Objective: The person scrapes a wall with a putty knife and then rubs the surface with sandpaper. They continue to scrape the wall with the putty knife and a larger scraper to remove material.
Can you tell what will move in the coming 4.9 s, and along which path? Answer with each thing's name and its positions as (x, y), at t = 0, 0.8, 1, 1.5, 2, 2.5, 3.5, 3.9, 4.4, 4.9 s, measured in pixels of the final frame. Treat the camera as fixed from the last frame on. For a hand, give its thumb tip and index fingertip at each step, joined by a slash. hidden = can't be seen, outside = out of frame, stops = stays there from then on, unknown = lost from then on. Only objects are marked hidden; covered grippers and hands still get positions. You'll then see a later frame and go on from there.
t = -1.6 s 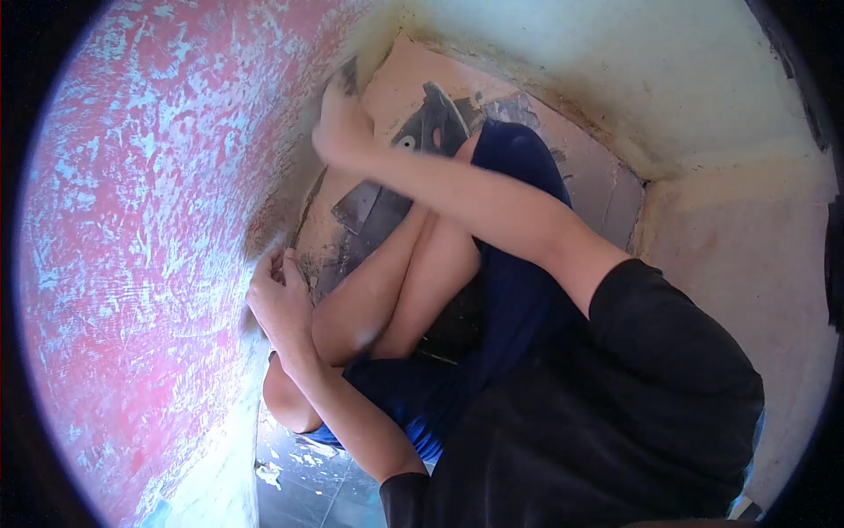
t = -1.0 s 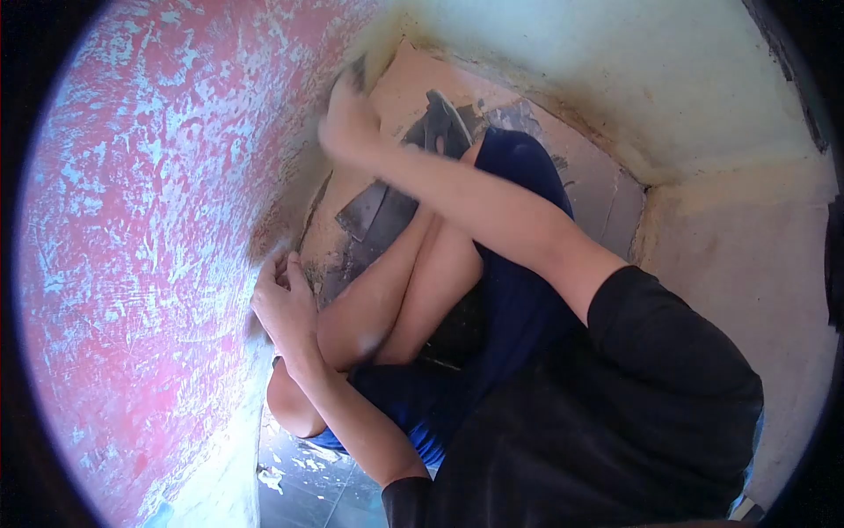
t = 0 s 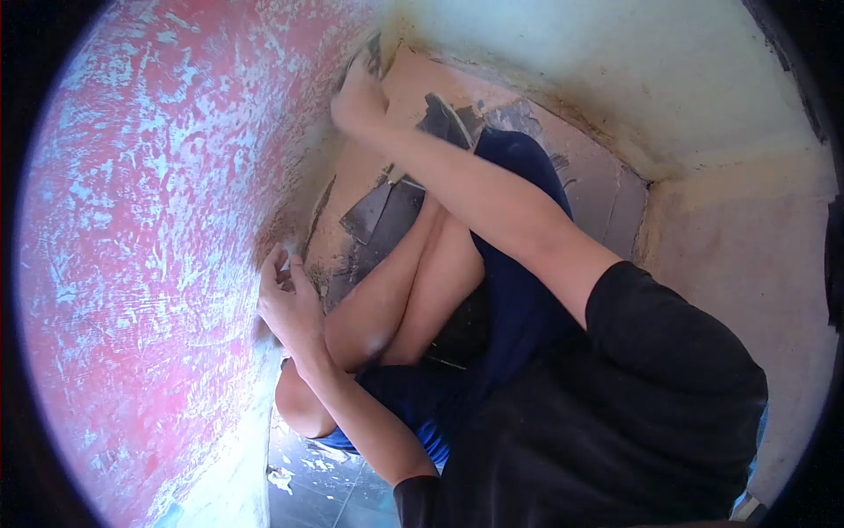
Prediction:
folded gray sandpaper: (369, 55) (372, 45) (342, 77) (360, 52) (378, 29) (378, 32) (378, 39) (376, 41) (354, 82) (346, 103)
left hand: (293, 256)/(278, 245) (297, 258)/(283, 245) (301, 253)/(288, 242) (307, 257)/(293, 242) (311, 251)/(298, 240) (313, 251)/(299, 239) (317, 251)/(303, 240) (320, 256)/(308, 242) (316, 251)/(303, 240) (313, 255)/(299, 245)
right hand: (345, 98)/(367, 58) (345, 96)/(360, 56) (340, 109)/(349, 73) (349, 87)/(365, 49) (348, 82)/(361, 41) (341, 102)/(353, 67) (346, 89)/(366, 45) (345, 84)/(368, 45) (334, 132)/(352, 82) (323, 146)/(344, 108)

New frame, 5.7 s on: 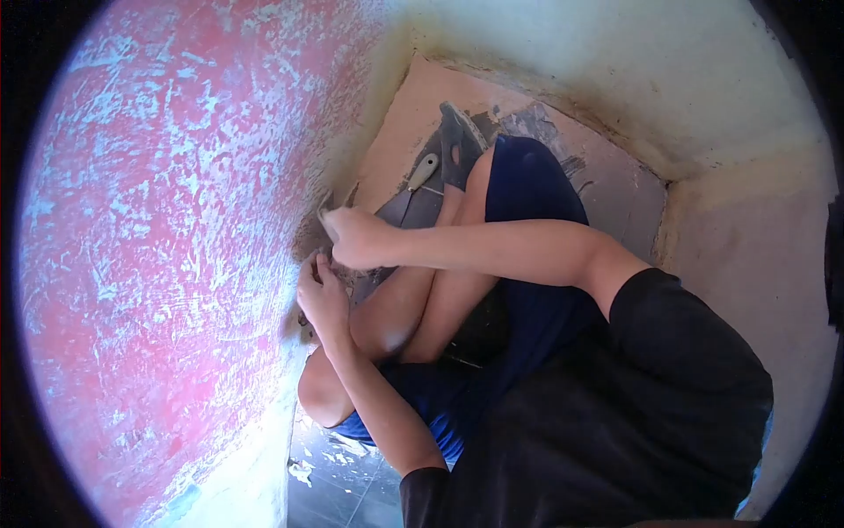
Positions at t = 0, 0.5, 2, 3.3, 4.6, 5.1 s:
folded gray sandpaper: (327, 214) (360, 216) (377, 230) (372, 129) (359, 139) (337, 161)
left hand: (322, 254)/(321, 255) (338, 230)/(351, 227) (342, 237)/(331, 229) (230, 247)/(179, 277) (244, 252)/(193, 267) (245, 254)/(197, 266)
right hand: (343, 239)/(334, 217) (366, 206)/(355, 201) (371, 223)/(355, 220) (363, 137)/(363, 139) (336, 172)/(348, 154) (329, 188)/(340, 164)

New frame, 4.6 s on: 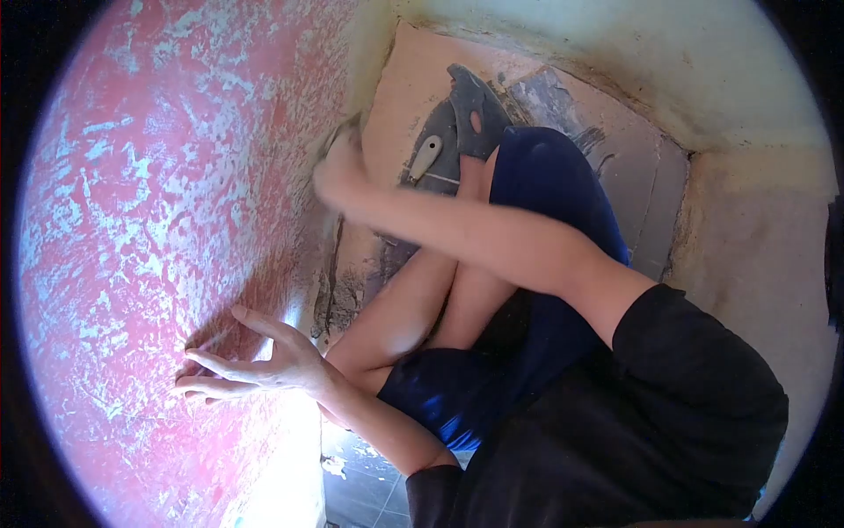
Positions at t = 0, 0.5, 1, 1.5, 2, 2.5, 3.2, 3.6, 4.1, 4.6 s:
folded gray sandpaper: (346, 135) (323, 164) (345, 126) (316, 168) (343, 130) (347, 127) (310, 154) (319, 143) (337, 135) (310, 158)
left hand: (236, 307)/(185, 346) (237, 308)/(189, 347) (263, 309)/(225, 322) (376, 240)/(344, 216) (325, 235)/(342, 205) (333, 178)/(341, 160) (324, 209)/(328, 187) (323, 197)/(328, 174) (336, 192)/(339, 177) (328, 214)/(332, 192)
right hand: (324, 180)/(335, 153) (319, 197)/(328, 166) (326, 165)/(333, 142) (320, 183)/(329, 150) (324, 160)/(340, 140) (327, 158)/(349, 122) (311, 177)/(317, 153) (311, 168)/(320, 153) (322, 167)/(329, 152) (309, 186)/(318, 162)

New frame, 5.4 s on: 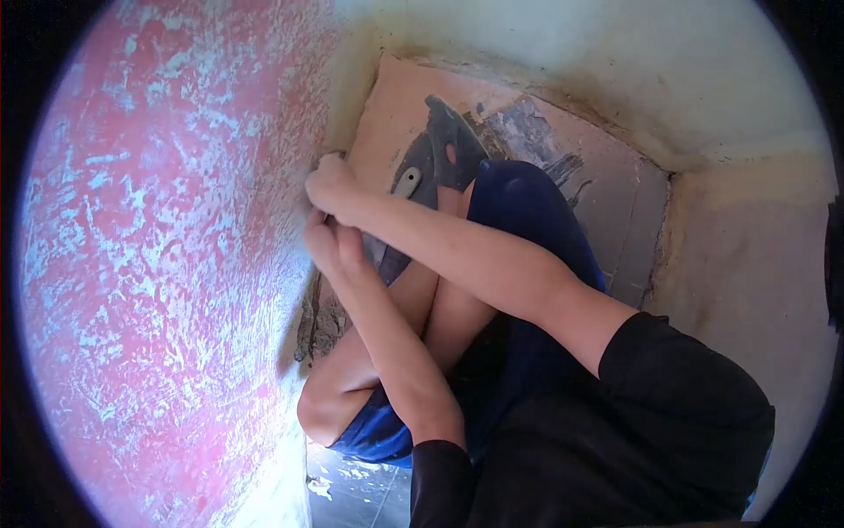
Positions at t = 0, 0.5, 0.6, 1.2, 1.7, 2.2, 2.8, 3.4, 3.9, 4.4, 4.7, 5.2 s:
folded gray sandpaper: (327, 160) (321, 156) (293, 173) (321, 153) (320, 165) (314, 180) (322, 158) (328, 158) (307, 198) (295, 217) (319, 199) hidden
left hand: (320, 210)/(325, 194) (315, 210)/(323, 192) (302, 233)/(306, 210) (317, 212)/(322, 191) (323, 213)/(325, 191) (320, 222)/(324, 201) (318, 207)/(324, 185) (321, 200)/(329, 178) (306, 245)/(312, 225) (289, 268)/(294, 244) (313, 240)/(321, 222) (308, 258)/(310, 243)
right hand: (305, 186)/(311, 185) (300, 186)/(309, 179) (289, 206)/(296, 187) (309, 181)/(313, 163) (315, 191)/(320, 163) (308, 200)/(318, 166) (312, 187)/(315, 161) (316, 177)/(323, 152) (299, 224)/(303, 209) (288, 243)/(288, 237) (309, 220)/(311, 217) (301, 237)/(299, 236)

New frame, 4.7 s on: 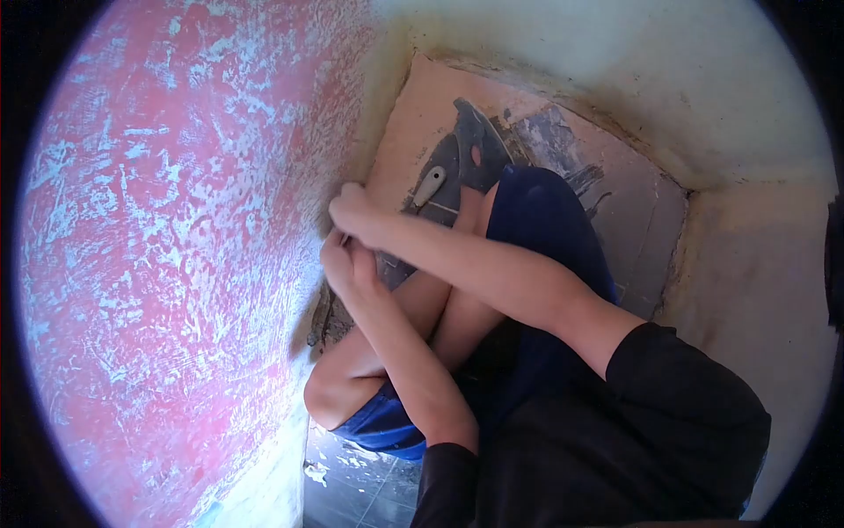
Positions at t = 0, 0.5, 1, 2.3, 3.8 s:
folded gray sandpaper: (346, 190) hidden hidden hidden (352, 238)
left hand: (337, 229)/(346, 212) (331, 246)/(333, 231) (327, 245)/(333, 230) (350, 194)/(358, 181) (336, 258)/(332, 245)
right hand: (334, 209)/(336, 206) (326, 224)/(324, 223) (329, 223)/(328, 223) (344, 181)/(345, 184) (351, 234)/(365, 248)

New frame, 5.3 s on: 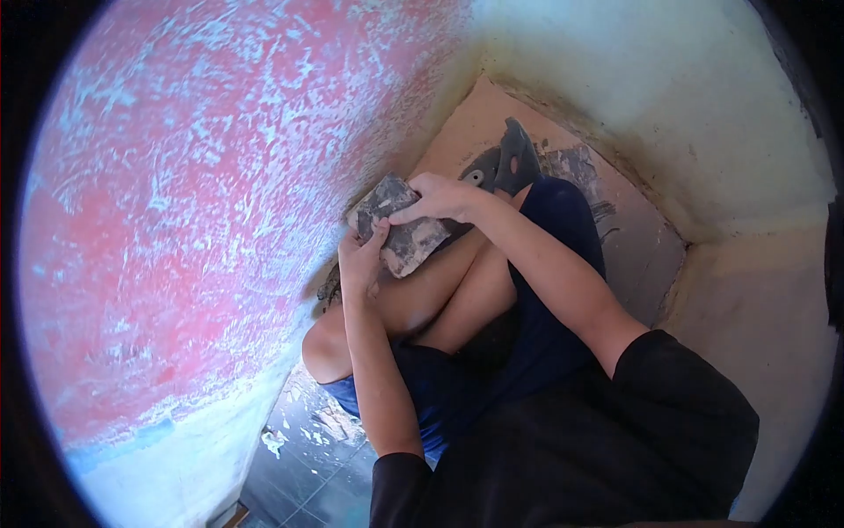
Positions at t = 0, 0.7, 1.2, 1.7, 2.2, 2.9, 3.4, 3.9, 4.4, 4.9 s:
folded gray sandpaper: (400, 226) (339, 240) (309, 255) stops
putty knife with white handle: (466, 185) (436, 211) (461, 150) (461, 113) (418, 169) (399, 189) (408, 186) (424, 188) (413, 187) (391, 217)
left hand: (385, 219)/(384, 215) (332, 251)/(324, 246) (303, 269)/(295, 264) (303, 272)/(292, 264) stops
right hand: (395, 217)/(394, 214) (443, 194)/(445, 193) (471, 167)/(463, 158) (461, 103)/(462, 90) (407, 158)/(419, 144) (392, 188)/(404, 180) (401, 182)/(417, 173) (419, 192)/(434, 185) (406, 181)/(417, 173) (383, 213)/(397, 206)

